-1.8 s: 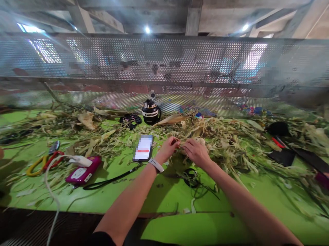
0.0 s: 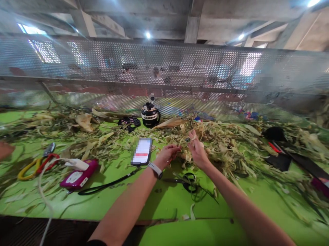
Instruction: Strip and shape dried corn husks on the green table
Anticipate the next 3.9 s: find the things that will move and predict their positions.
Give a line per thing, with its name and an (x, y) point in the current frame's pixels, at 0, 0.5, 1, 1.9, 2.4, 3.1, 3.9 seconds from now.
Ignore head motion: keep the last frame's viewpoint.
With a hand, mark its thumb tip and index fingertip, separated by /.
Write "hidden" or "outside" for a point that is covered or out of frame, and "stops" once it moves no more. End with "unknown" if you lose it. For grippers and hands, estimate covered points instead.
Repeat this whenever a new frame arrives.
left hand: (183, 148)/(176, 151) (185, 150)/(180, 152) (183, 149)/(180, 148) (183, 148)/(177, 146) (184, 148)/(178, 147) (185, 149)/(180, 148) (186, 151)/(186, 151)
right hand: (188, 143)/(188, 131) (186, 146)/(184, 153) (186, 148)/(186, 153) (189, 150)/(188, 153) (189, 149)/(189, 153) (186, 148)/(185, 151) (185, 146)/(185, 146)

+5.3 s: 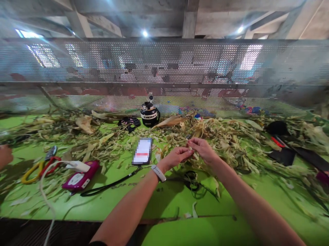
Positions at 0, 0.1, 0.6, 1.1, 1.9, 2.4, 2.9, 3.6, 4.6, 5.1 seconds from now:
twisted bunch of dried corn husk strips: (191, 152) (194, 155) (189, 149) (187, 148) (185, 148) (185, 144) (181, 146) (178, 145) (190, 153) (188, 148)
left hand: (195, 153)/(190, 161) (198, 157)/(190, 165) (188, 145)/(187, 150) (187, 144)/(187, 148) (184, 143)/(182, 145) (179, 139)/(178, 140) (184, 141)/(185, 142) (176, 135)/(179, 137) (194, 158)/(195, 163) (186, 144)/(188, 147)
right hand: (187, 142)/(189, 146) (189, 140)/(190, 144) (193, 138)/(192, 139) (188, 141)/(188, 142) (186, 145)/(185, 147) (192, 141)/(190, 138) (179, 154)/(181, 159) (177, 160)/(176, 163) (186, 143)/(184, 146) (189, 140)/(191, 149)

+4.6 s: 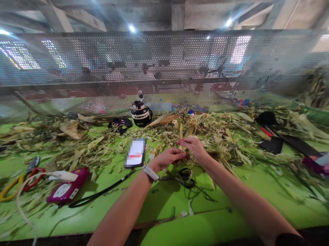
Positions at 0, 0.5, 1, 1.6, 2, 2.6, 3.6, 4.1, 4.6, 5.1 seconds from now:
twisted bunch of dried corn husk strips: (184, 151) (181, 146) (182, 145) (176, 146) (177, 145) (175, 145) (172, 143) (180, 145) stops
left hand: (188, 156)/(189, 160) (179, 142)/(182, 145) (183, 145)/(182, 149) (178, 141)/(176, 142) (174, 139)/(175, 140) (175, 137)/(174, 139) (168, 136)/(169, 134) (176, 142)/(177, 140) (181, 147)/(180, 143) (181, 146)/(181, 143)
right hand: (179, 141)/(177, 144) (182, 138)/(185, 146) (185, 134)/(186, 139) (177, 144)/(182, 152) (179, 142)/(182, 150) (171, 155)/(172, 157) (175, 149)/(174, 151) (181, 139)/(182, 142) stops

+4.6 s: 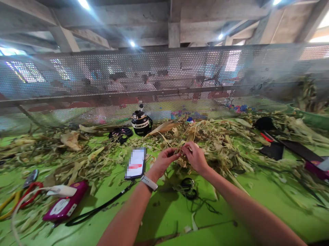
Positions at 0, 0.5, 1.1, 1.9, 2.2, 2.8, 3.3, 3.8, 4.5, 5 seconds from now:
twisted bunch of dried corn husk strips: (182, 154) (182, 155) (176, 153) (179, 155) (181, 154) (177, 151) (174, 154) (176, 157) (182, 159) (180, 155)
left hand: (181, 156)/(180, 151) (182, 155)/(181, 151) (175, 151)/(173, 149) (178, 158)/(180, 154) (182, 155)/(181, 153) (171, 148)/(167, 147) (169, 145)/(167, 146) (175, 150)/(173, 152) (183, 157)/(179, 158) (175, 152)/(174, 154)
right hand: (183, 147)/(183, 150) (183, 146)/(184, 149) (179, 155)/(177, 151) (181, 150)/(180, 151) (183, 148)/(182, 150) (180, 150)/(184, 139) (180, 153)/(174, 149) (181, 155)/(173, 154) (182, 150)/(182, 154) (185, 153)/(181, 150)

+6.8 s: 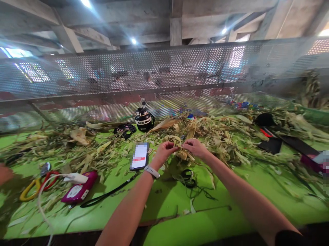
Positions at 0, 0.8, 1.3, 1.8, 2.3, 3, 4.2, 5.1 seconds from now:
twisted bunch of dried corn husk strips: (182, 152) (180, 153) (178, 150) (177, 152) (176, 147) (178, 152) (177, 153) (181, 154)
left hand: (180, 149)/(175, 148) (184, 157)/(181, 154) (184, 156)/(177, 158) (177, 151)/(176, 157) (174, 146)/(172, 151) (173, 147)/(174, 152) (177, 150)/(180, 149) (174, 148)/(178, 154)
right hand: (182, 146)/(184, 150) (177, 145)/(179, 148) (170, 139)/(173, 141) (168, 136)/(172, 140) (174, 142)/(181, 147) (181, 148)/(184, 152) (174, 160)/(178, 166) (184, 144)/(184, 151)

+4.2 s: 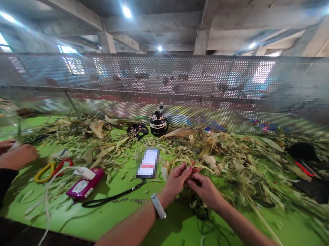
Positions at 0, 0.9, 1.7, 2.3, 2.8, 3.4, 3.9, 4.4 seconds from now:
twisted bunch of dried corn husk strips: (191, 172) (195, 175) (200, 184) (203, 185) (200, 182) (194, 174) (191, 173) (192, 176)
left hand: (192, 168)/(194, 167) (188, 165)/(190, 173) (205, 188)/(198, 196) (207, 189)/(205, 199) (197, 175)/(200, 185) (191, 168)/(195, 167) (192, 168)/(192, 168) (193, 168)/(191, 171)
right hand: (186, 180)/(189, 186) (201, 164)/(199, 171) (198, 169)/(193, 171) (203, 163)/(201, 168) (198, 167)/(200, 174) (199, 171)/(198, 171) (196, 174)/(194, 171) (197, 172)/(197, 174)

